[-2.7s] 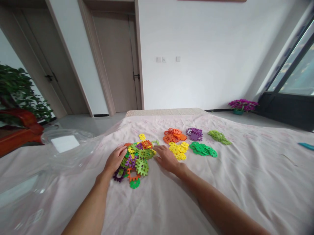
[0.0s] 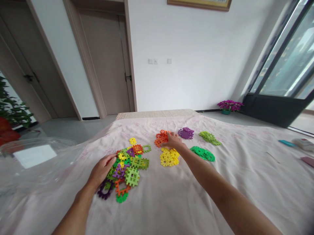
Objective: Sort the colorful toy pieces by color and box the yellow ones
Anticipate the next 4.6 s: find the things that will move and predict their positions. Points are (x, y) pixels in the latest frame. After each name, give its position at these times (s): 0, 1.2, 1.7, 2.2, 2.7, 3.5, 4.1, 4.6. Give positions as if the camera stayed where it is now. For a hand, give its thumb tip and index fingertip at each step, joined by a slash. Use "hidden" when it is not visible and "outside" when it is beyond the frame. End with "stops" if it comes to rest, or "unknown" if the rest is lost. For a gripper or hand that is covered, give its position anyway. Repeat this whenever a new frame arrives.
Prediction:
heap of mixed-color toy pieces: (124, 172) (124, 172) (130, 177) (133, 178) (134, 180) (136, 185) (136, 184) (135, 182)
orange square piece: (138, 149) (138, 149) (140, 155) (143, 162) (147, 171) (148, 177) (148, 184) (153, 170)
light green window square piece: (132, 176) (132, 176) (138, 184) (141, 187) (139, 190) (141, 192) (141, 196) (141, 196)
left hand: (116, 158)/(118, 156) (120, 154)/(122, 149) (130, 154)/(133, 149) (135, 143)/(136, 141) (135, 147)/(142, 151) (126, 161)/(133, 157) (118, 162)/(123, 156) (121, 158)/(124, 156)
right hand: (160, 146)/(166, 133) (146, 146)/(147, 141) (135, 153)/(132, 152) (145, 158)/(144, 156) (151, 157)/(149, 154) (149, 157)/(149, 165) (155, 158)/(152, 160) (156, 193)/(156, 179)

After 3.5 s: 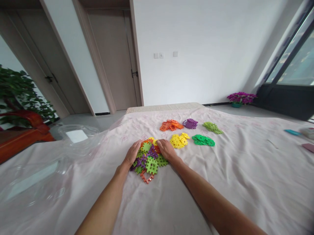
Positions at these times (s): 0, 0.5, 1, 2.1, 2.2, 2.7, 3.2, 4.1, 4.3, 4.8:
heap of mixed-color toy pieces: (148, 159) (148, 159) (146, 158) (146, 159) (147, 159) (145, 153) stops
orange square piece: (157, 150) (157, 151) (161, 140) (161, 140) (161, 140) (161, 140) (161, 140) (161, 140) (161, 140) (161, 135)
light green toothed piece: hidden hidden (162, 161) (213, 128) hidden hidden hidden hidden hidden hidden
light green square gear piece: hidden hidden hidden (170, 154) (170, 154) (168, 153) (190, 129) hidden hidden hidden
light green window square piece: (152, 165) (152, 167) (152, 167) (152, 167) (152, 167) (150, 159) (149, 152) stops
left hand: (140, 143)/(144, 141) (133, 143)/(136, 141) (135, 142)/(137, 140) (143, 148)/(144, 142) (151, 154)/(154, 147) (162, 162)/(164, 155) (143, 141)/(146, 140) (131, 145)/(133, 144) stops
right hand: (157, 140)/(157, 147) (162, 141)/(160, 143) (164, 166)/(163, 157) (214, 127)/(215, 125) (206, 127)/(206, 124) (169, 160)/(167, 153) (190, 131)/(190, 127) unknown

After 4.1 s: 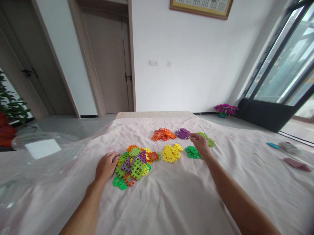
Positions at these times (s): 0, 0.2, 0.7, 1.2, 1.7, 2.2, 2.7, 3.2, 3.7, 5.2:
light green open frame piece: (158, 157) (158, 157) (158, 157) (158, 157) (156, 155) (156, 145) (159, 140) (192, 137) (206, 140) hidden
orange square piece: (153, 157) (153, 157) (153, 150) (157, 141) (159, 135) hidden hidden hidden hidden hidden
small orange gear: hidden hidden hidden hidden hidden (149, 147) (152, 148) (152, 148) (152, 148) (164, 141)

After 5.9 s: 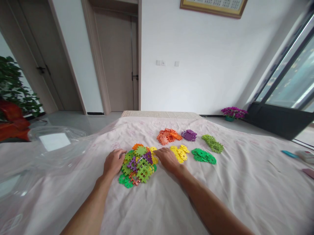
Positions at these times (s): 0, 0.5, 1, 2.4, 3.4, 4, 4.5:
yellow round piece: (154, 151) (176, 144) hidden hidden hidden hidden hidden
yellow round piece: hidden (153, 150) (153, 150) (181, 145) hidden hidden hidden
yellow round piece: hidden hidden (154, 157) (154, 157) (159, 152) (180, 147) hidden
right hand: (157, 155)/(154, 155) (178, 142)/(175, 140) (178, 145)/(176, 143) (181, 144)/(178, 143) (161, 150)/(158, 150) (181, 145)/(179, 144) (152, 165)/(146, 155)

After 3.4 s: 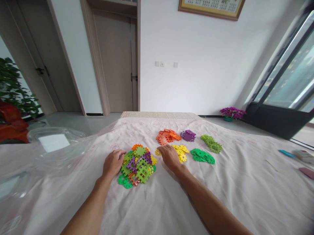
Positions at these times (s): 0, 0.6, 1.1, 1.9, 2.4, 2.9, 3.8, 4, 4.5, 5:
yellow round piece: (158, 152) (179, 148) hidden hidden hidden hidden hidden hidden hidden hidden
purple toothed piece: (147, 157) (147, 157) (147, 158) (186, 138) (190, 140) hidden hidden hidden hidden hidden
light green window square piece: (143, 171) (143, 171) (143, 171) (143, 171) (143, 171) (143, 171) (145, 166) (147, 160) (190, 139) (211, 145)
right hand: (160, 150)/(158, 150) (180, 146)/(178, 144) (151, 165)/(146, 155) (188, 139)/(186, 137) (195, 141)/(193, 137) (150, 164)/(149, 156) (148, 166)/(145, 161) (152, 156)/(152, 156) (193, 140)/(192, 138) (215, 147)/(216, 144)

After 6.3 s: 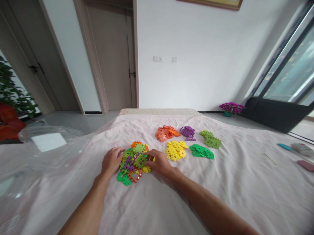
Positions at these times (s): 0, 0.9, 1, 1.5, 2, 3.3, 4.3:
light green lattice square piece: (141, 160) (205, 142) (210, 141) hidden hidden hidden hidden
purple open frame piece: hidden (139, 158) (139, 158) (139, 158) (139, 158) (192, 138) (191, 139)

